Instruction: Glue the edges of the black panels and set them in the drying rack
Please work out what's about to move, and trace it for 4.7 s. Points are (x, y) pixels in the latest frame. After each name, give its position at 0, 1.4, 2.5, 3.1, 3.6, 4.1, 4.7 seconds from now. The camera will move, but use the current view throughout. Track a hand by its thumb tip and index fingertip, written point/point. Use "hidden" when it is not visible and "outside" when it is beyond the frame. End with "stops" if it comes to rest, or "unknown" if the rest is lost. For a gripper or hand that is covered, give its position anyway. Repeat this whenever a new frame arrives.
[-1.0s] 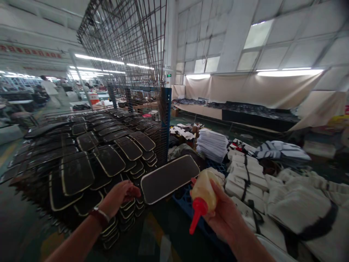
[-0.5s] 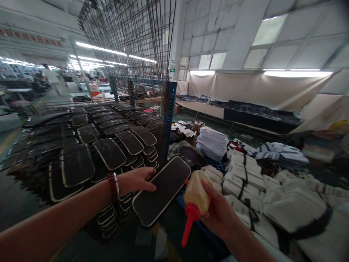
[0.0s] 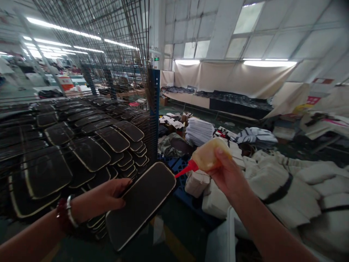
glue squeeze bottle with red nozzle: (208, 156) (203, 179) hidden (192, 171) (194, 174) (197, 193) (205, 190)
black rounded panel with pale edge: (142, 204) (145, 214) (151, 186) (167, 201) (162, 201) (165, 205) (174, 190)
left hand: (131, 209)/(142, 198) (140, 212)/(147, 198) (146, 185)/(143, 178) (161, 204)/(164, 189) (156, 204)/(158, 187) (159, 201)/(163, 188) (156, 202)/(156, 192)
right hand: (216, 149)/(211, 145) (208, 174)/(208, 171) unknown

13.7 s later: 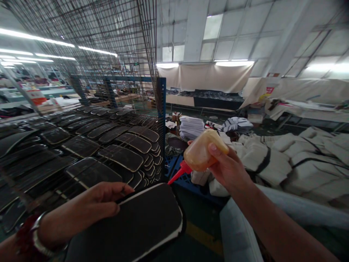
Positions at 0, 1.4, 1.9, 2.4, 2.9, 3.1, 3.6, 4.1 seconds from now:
glue squeeze bottle with red nozzle: (203, 152) (214, 158) (211, 169) (214, 183) (226, 186) (236, 187) (257, 188) (275, 189)
black rounded panel with pale edge: (131, 227) (149, 208) (157, 204) (165, 195) (170, 178) (178, 170) (195, 166) (205, 167)
left hand: (127, 211)/(139, 197) (142, 203)/(143, 191) (156, 193)/(153, 182) (161, 182)/(159, 172) (162, 170)/(163, 162) (167, 165)/(167, 160) (186, 165)/(185, 158) (197, 166)/(194, 159)
right hand: (209, 143)/(203, 139) (217, 152)/(216, 153) (215, 161)/(213, 163) (218, 175)/(215, 170) (232, 179)/(226, 173) unknown

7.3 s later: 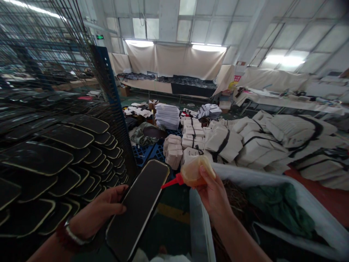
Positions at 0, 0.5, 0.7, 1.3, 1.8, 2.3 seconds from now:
glue squeeze bottle with red nozzle: (196, 172) (188, 187) (186, 192) (188, 198) (185, 170) (183, 175)
black rounded panel with pale edge: (139, 207) (139, 207) (140, 203) (137, 191) (152, 199) (149, 200)
left hand: (130, 212)/(136, 198) (133, 208)/(138, 193) (134, 204)/(138, 190) (133, 192)/(132, 183) (148, 202)/(149, 188) (144, 206)/(146, 190)
right hand: (201, 167)/(199, 164) (193, 181)/(192, 177) (192, 185)/(191, 179) (192, 195)/(195, 183) (189, 166)/(189, 164) (185, 171)/(189, 162)

